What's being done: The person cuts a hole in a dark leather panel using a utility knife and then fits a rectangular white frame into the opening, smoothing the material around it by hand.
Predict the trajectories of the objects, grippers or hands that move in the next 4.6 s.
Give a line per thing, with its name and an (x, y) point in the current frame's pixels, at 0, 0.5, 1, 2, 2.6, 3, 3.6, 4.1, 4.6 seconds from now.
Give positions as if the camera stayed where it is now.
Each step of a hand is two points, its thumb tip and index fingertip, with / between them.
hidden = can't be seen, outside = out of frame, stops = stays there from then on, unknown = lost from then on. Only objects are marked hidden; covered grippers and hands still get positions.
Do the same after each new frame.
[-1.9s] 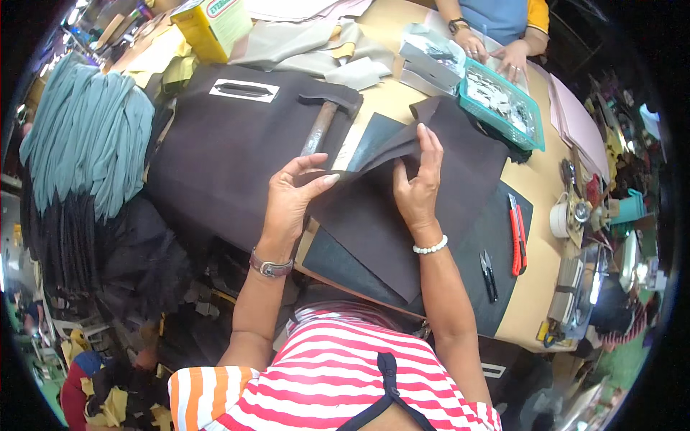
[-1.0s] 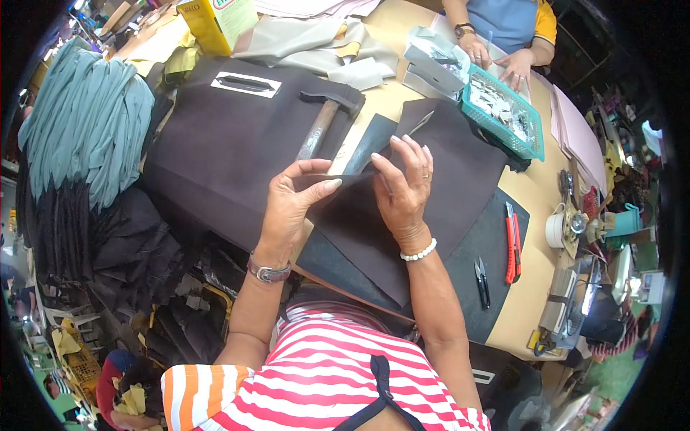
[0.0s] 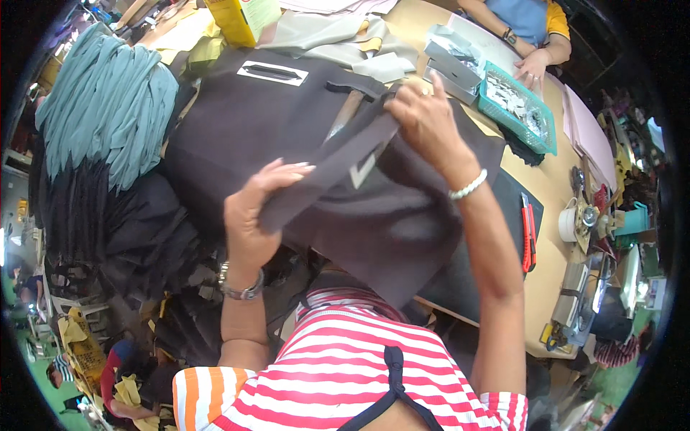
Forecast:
dark leather panel with white rectangular frame: (367, 205) (239, 236) (303, 221) (384, 209) (393, 216) (390, 219) hidden hidden (369, 207)
red utility knife: (528, 233) (528, 233) (528, 233) (528, 233) (528, 233) (525, 219) (460, 209) (459, 204) (460, 188)
black thread snips: (500, 270) (500, 270) (500, 270) (504, 282) (485, 288) stops
left hand: (295, 194)/(299, 179) (79, 247)/(82, 238) (300, 45)/(298, 32) (426, 328)/(453, 295) (441, 313)/(466, 277) (439, 221)/(442, 158) unknown
right hand: (399, 109)/(395, 111) (224, 360)/(229, 342) (392, 245)/(401, 242) (497, 297)/(505, 295) (502, 289)/(510, 286) (517, 240)/(525, 236) (462, 242)/(469, 206) (464, 238)/(469, 201) (474, 207)/(468, 184)

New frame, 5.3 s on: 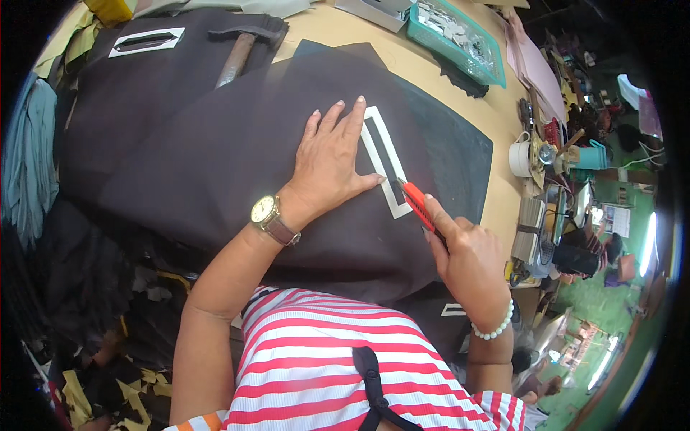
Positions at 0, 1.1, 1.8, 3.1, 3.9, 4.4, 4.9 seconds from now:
dark leather panel with white rectangular frame: (286, 172) (305, 183) (304, 182) (324, 184) (337, 172) (350, 177) (353, 178)
red utility knife: (418, 205) (477, 175) stops
black thread snips: hidden (435, 229) (369, 126) (388, 132) (377, 133) stops
left hand: (376, 178)/(362, 101) (242, 105)/(240, 86) (255, 104)/(242, 77) (340, 99)/(324, 88) (350, 95)/(338, 77) (365, 104)/(364, 90) (367, 105)/(368, 93)
right hand: (434, 237)/(430, 199) (437, 244)/(448, 225) (373, 103)/(358, 94) (401, 115)/(371, 106) (393, 125)/(384, 131) (398, 123)/(394, 129) (393, 125)/(393, 131)

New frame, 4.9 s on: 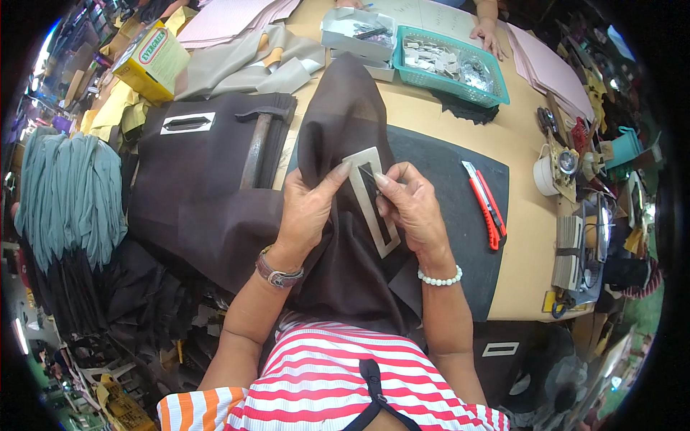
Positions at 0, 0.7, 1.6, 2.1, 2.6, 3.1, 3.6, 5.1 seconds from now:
dark leather panel with white rectangular frame: (343, 226) (337, 229) (349, 238) (351, 256) (341, 254) (352, 262) (348, 258) (342, 255)
black thread snips: (373, 183) (364, 211) (379, 211) (384, 242) (406, 172) (407, 258) (434, 224) (423, 269)
left hand: (345, 164)/(348, 153) (332, 186)/(331, 176) (347, 186)/(350, 180) (369, 202)/(378, 196) (355, 204)/(361, 185) (374, 219)/(381, 205) (375, 218)/(379, 203) (348, 195)/(300, 134)
right hand: (377, 175)/(384, 180) (373, 212)/(372, 220) (386, 213)/(392, 214) (394, 223)/(380, 208) (388, 179)/(390, 169) (402, 240)/(395, 220) (413, 219)/(409, 201) (396, 278)/(400, 256)

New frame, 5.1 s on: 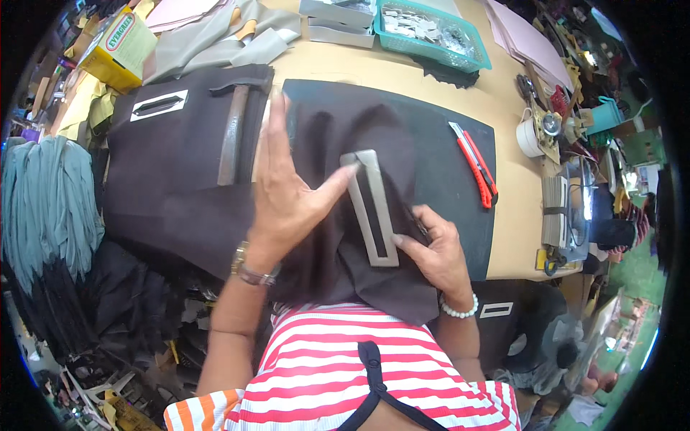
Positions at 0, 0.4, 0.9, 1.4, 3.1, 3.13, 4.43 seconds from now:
dark leather panel with white rectangular frame: (340, 221) (290, 225) (190, 181) (283, 181) (282, 172) (281, 171) (322, 175)
black thread snips: (423, 230) (409, 205) (440, 181) (379, 210) (390, 201) (390, 201) (462, 222)
left hand: (344, 155)/(289, 92) (217, 131)/(230, 121) (187, 162)/(185, 167) (344, 165)/(350, 160) (360, 177)/(357, 166) (360, 178)/(357, 166) (367, 184)/(360, 160)
right hand: (396, 241)/(397, 218) (381, 220)/(388, 184) (445, 188)/(439, 180) (386, 215)/(376, 206) (399, 201)/(400, 203) (399, 200)/(400, 202) (394, 203)/(396, 188)

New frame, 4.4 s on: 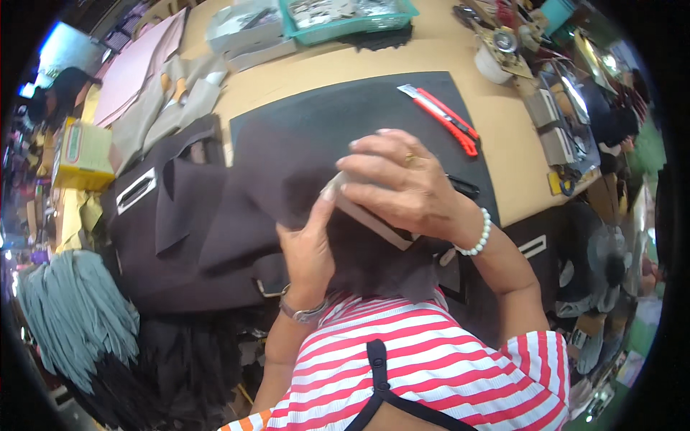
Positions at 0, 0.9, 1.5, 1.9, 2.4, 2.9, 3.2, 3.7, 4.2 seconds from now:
dark leather panel with white rectangular frame: (280, 205) (263, 218) (253, 238) (253, 230) (251, 223) (243, 222) (246, 219) (265, 241) (255, 248)
left hand: (327, 192)/(313, 171) (296, 187)/(282, 171) (357, 276)/(350, 245) (349, 221)/(349, 208) (326, 226)/(328, 217) (318, 228)/(319, 220) (319, 229)/(320, 223) (291, 228)/(285, 220) (276, 228)/(263, 217)
right hand: (359, 199)/(352, 185) (362, 203)/(356, 174) (370, 216)/(343, 191) (367, 214)/(338, 185) (376, 219)/(357, 184) (380, 224)/(364, 208) (374, 211)/(363, 172) (372, 218)/(368, 167) (319, 215)/(301, 171)

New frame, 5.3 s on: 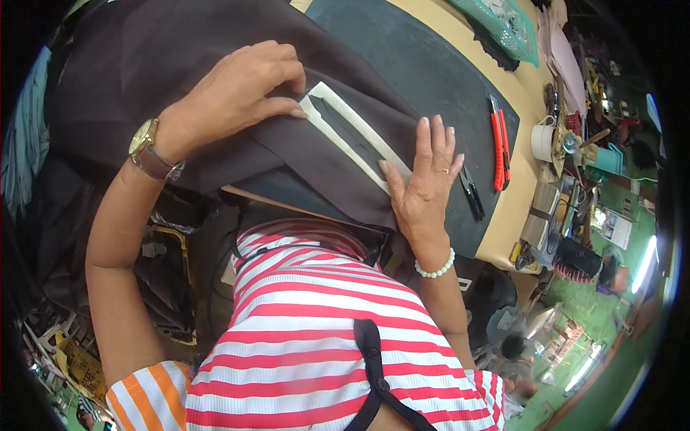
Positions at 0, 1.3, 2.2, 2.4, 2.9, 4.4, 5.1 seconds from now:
dark leather panel with white rectangular frame: (275, 124) (229, 81) (363, 51) (350, 60) (369, 59) (356, 61) (317, 52)
left hand: (295, 108)/(290, 86) (306, 150)/(304, 100) (253, 81)/(277, 63) (276, 121)/(311, 79) (378, 124)/(378, 110) (347, 125)/(358, 120) (296, 129)/(290, 114)
right hand: (381, 165)/(420, 119) (264, 67)/(273, 46) (492, 143)/(519, 134) (470, 162)/(508, 155) (406, 139)/(418, 121) (401, 134)/(414, 112) (325, 116)/(346, 54)

